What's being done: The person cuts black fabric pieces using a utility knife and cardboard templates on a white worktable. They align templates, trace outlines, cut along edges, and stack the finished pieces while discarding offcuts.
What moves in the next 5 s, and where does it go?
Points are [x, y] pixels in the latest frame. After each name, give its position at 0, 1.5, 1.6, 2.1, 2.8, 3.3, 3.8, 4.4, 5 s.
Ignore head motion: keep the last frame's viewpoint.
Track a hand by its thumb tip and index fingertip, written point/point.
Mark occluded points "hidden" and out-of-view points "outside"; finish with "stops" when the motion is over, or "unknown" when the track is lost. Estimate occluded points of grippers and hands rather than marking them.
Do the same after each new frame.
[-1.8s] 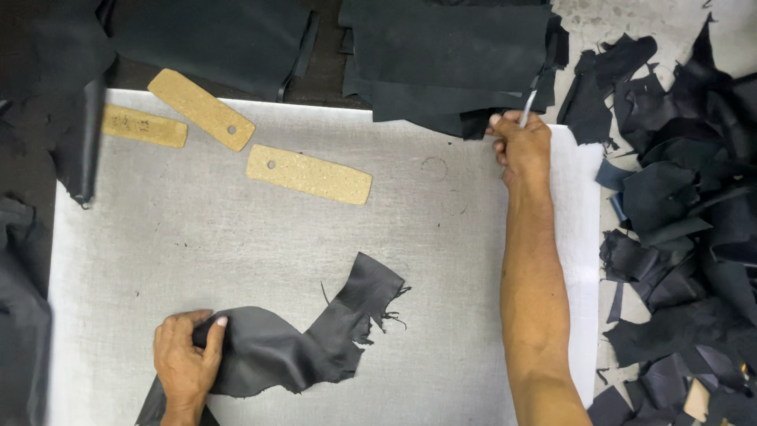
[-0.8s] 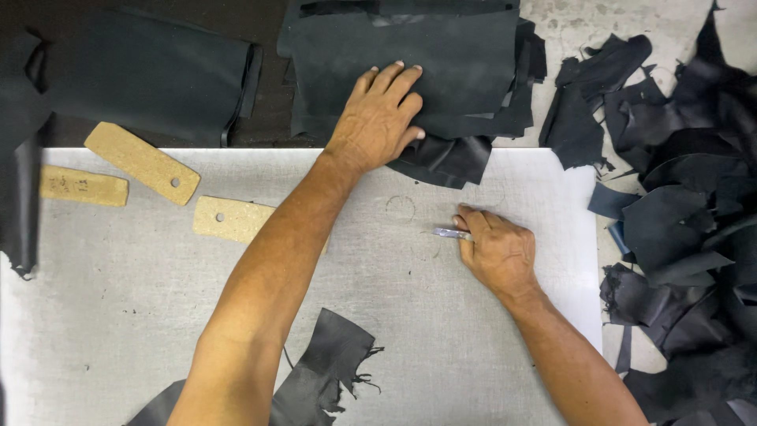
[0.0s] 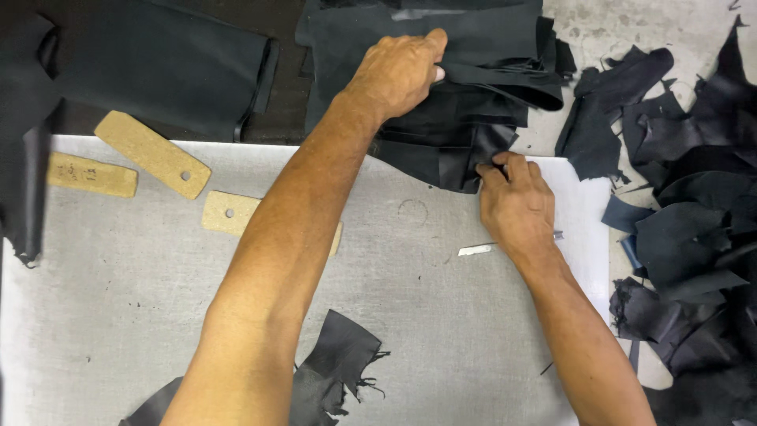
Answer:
stack of black fabric sheets: [432, 77] [433, 74] [433, 74] [441, 49] [427, 37] [429, 46] [427, 64] [419, 65] [426, 56]
left hand: [441, 72]/[432, 64] [440, 121]/[440, 99] [435, 117]/[437, 96] [430, 55]/[423, 38] [422, 47]/[407, 29] [420, 58]/[417, 39] [426, 68]/[419, 82] [443, 45]/outside [437, 32]/outside
right hand: [490, 181]/[490, 168] [474, 150]/[476, 150] [475, 150]/[477, 153] [452, 149]/[479, 140] [500, 127]/[511, 114] [502, 138]/[517, 147] [528, 108]/[562, 56] outside [503, 16]/[501, 15]

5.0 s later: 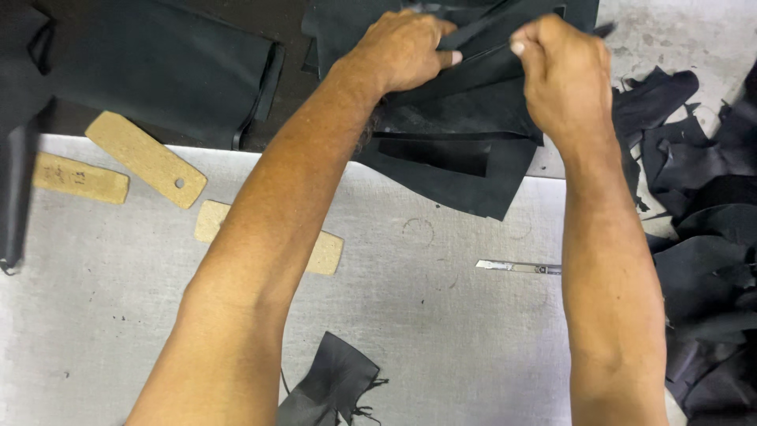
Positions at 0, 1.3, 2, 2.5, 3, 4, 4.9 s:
stack of black fabric sheets: [444, 83] [460, 93] [461, 93] [456, 90] [464, 86] [450, 94] [447, 111]
left hand: [456, 60]/[452, 27] [480, 53]/[459, 51] [466, 35]/[443, 65] [460, 78]/[449, 58] [467, 75]/[454, 52] [479, 157]/[490, 92] [473, 169]/[460, 103]
right hand: [524, 48]/[521, 47] [521, 143]/[527, 132] [503, 126]/[508, 110] [519, 56]/[518, 47] [589, 56]/[611, 16] [473, 184]/[462, 170] [510, 213]/[494, 191]

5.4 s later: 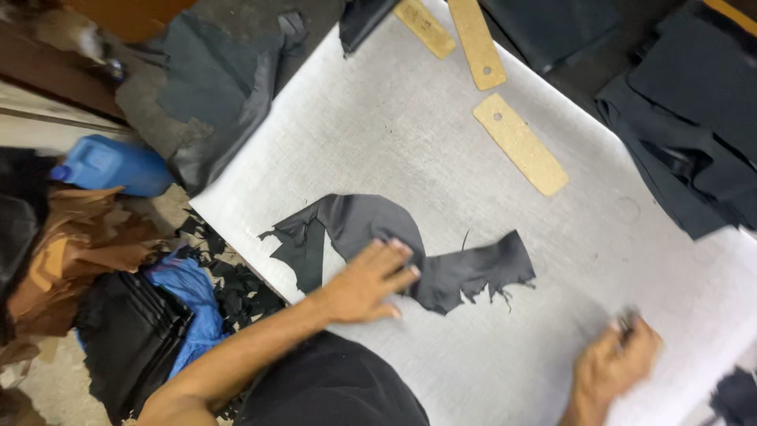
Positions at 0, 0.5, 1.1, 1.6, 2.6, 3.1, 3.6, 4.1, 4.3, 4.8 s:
silver utility knife: [625, 328] [468, 69] [507, 216] [538, 332] outside outside [418, 342] outside outside [497, 409]
long ragged black fabric scrap: [396, 251] [360, 248] [350, 231] [379, 269] [434, 318] [434, 320] [425, 323] [432, 345] stops
short cardboard template with hole: [475, 40] [443, 36] [579, 301] [568, 410] [552, 401] outside [420, 311] [436, 325] [436, 327] [447, 331]
left hand: [399, 307]/[416, 262] [294, 225]/[282, 225] [274, 209]/[274, 201] [352, 306]/[370, 283] [338, 288]/[335, 259] [308, 275]/[310, 271] [287, 273]/[294, 280] [415, 395]/[427, 344] [417, 394]/[429, 336] [426, 394]/[437, 337]
right hand: [617, 324]/[625, 313] [459, 78]/[487, 52] [590, 368]/[588, 367] [518, 325]/[542, 338] outside outside [431, 348]/[430, 334] outside/[541, 415] outside [494, 422]/[502, 405]

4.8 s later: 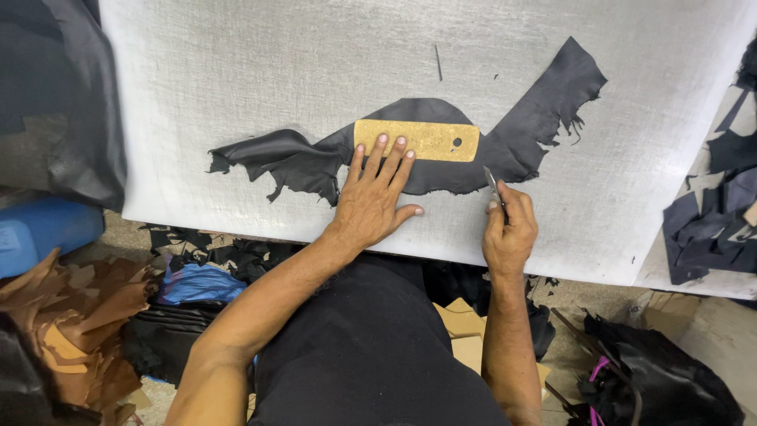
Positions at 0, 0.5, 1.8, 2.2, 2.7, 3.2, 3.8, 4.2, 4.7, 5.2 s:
silver utility knife: [494, 191] [375, 116] [451, 229] [338, 161] [402, 202] [420, 196] [410, 176] [438, 178] [468, 181] [482, 153]
long ragged black fabric scrap: [428, 168] [428, 168] [428, 168] [428, 168] [428, 168] [428, 168] [428, 168] [428, 168] [428, 168] [408, 170]
short cardboard template with hole: [416, 141] [408, 131] [397, 135] [400, 144] [405, 156] [390, 153] [388, 146] [414, 142] [405, 126] [338, 49]
left hand: [423, 214]/[409, 154] [429, 210]/[407, 148] [409, 153]/[423, 136] [413, 139]/[418, 138] [401, 146]/[423, 147] [331, 162]/[338, 143] [355, 137]/[360, 118] [369, 140]/[414, 139] [355, 119]/[400, 106] [394, 184]/[389, 121]
right hand: [496, 203]/[499, 183] [401, 129]/[383, 108] [446, 239]/[453, 218] [338, 164]/[341, 152] [398, 209]/[399, 188] [422, 192]/[431, 170] [421, 185]/[411, 164] [381, 174]/[362, 155] [483, 193]/[483, 178] [470, 157]/[481, 156]

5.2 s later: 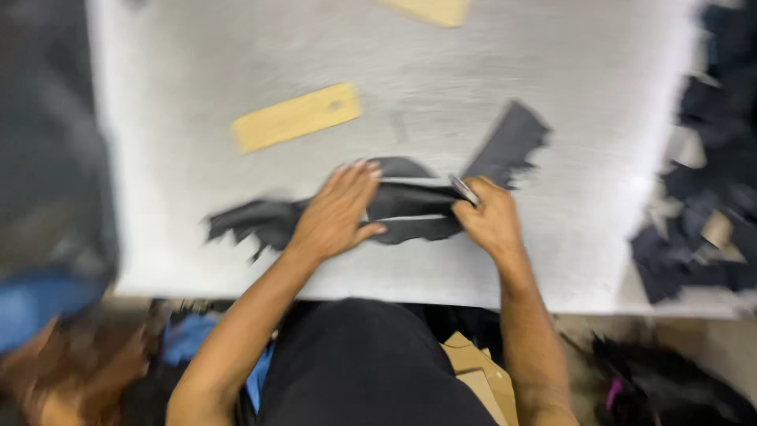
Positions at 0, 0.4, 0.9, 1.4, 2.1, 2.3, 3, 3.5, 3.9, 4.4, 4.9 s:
silver utility knife: [465, 191] [483, 55] [626, 251] [470, 262] [593, 226] [602, 243] [502, 240] [353, 266] [405, 228] [411, 190] [423, 280]
long ragged black fabric scrap: [396, 213] [485, 157] [485, 157] [485, 157] [485, 157] [485, 157] [485, 157] [413, 197] [355, 224] [362, 224] [337, 285]
matte dark fabric strip: [412, 200] [452, 113] [505, 81] stops
glossy black fabric strip: hidden hidden hidden [513, 216] [522, 213] [531, 214] [515, 210] stops
jagged black fabric offcut: hidden [258, 226] [258, 226] [258, 226] [258, 226] [258, 226] [258, 226] [245, 214] [241, 228] [169, 217] [136, 210]
small tapered black offcut: hidden hidden hidden [338, 214] [338, 214] [338, 214] [321, 232] hidden hidden hidden hidden
left hand: [383, 230]/[371, 171] [383, 249]/[374, 196] [399, 250]/[398, 207] [434, 223]/[441, 202] [497, 204]/[487, 185] [484, 196]/[485, 183] [314, 280]/[307, 275] [171, 228]/[147, 226] [177, 223]/[147, 212] [102, 248]/[93, 251] [286, 283]/[281, 271]
right hand: [454, 196]/[465, 194] [500, 67]/[511, 44] [620, 250]/[647, 242] [480, 258]/[486, 241] [571, 224]/[576, 230] [591, 228]/[599, 236] [505, 233]/[509, 228] [354, 261]/[338, 249] [384, 222]/[393, 212] [392, 200]/[412, 202] [401, 273]/[408, 273]

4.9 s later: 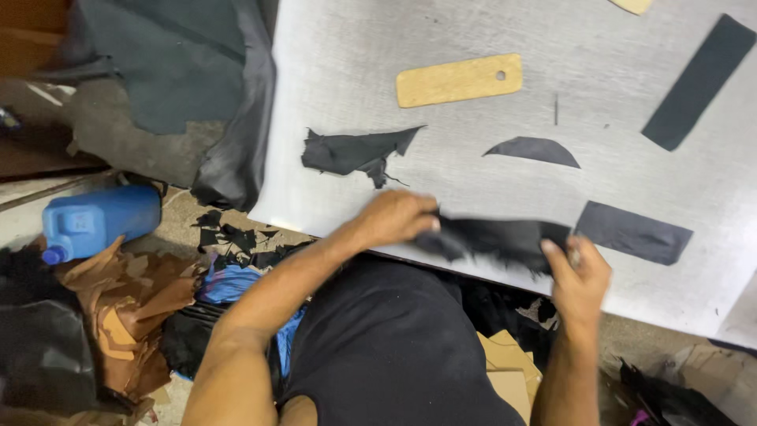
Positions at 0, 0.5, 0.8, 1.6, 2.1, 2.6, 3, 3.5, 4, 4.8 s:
silver utility knife: [574, 254] [594, 242] [597, 249] [655, 202] [484, 160] [522, 256] [441, 203] [465, 197] [551, 217] [693, 160]
long ragged black fabric scrap: [494, 240] [502, 196] [502, 196] [502, 196] [502, 196] [502, 196] [502, 196] [502, 196] [502, 196] [535, 200]
short cardboard template with hole: [459, 80] [454, 53] [505, 201] [505, 182] [507, 184] [494, 199] [494, 204] [501, 192] [498, 185] [492, 27]
glossy black fabric strip: [633, 232] [633, 232] [603, 220] [655, 206] [643, 213] stops
left hand: [439, 230]/[431, 220] [439, 68]/[442, 47] [504, 212]/[520, 192] [504, 248]/[504, 191] [504, 250]/[505, 198] [489, 195]/[483, 194] [472, 185]/[483, 190] [480, 188]/[495, 189] [471, 174]/[503, 179] [533, 201]/[549, 169]
right hand: [550, 245]/[555, 247] [576, 232]/[579, 232] [576, 238]/[577, 236] [660, 212]/[670, 193] [504, 186]/[496, 163] [519, 254]/[525, 242] [435, 197]/[438, 193] [475, 217]/[468, 200] [565, 232]/[551, 212] [698, 166]/[705, 168]

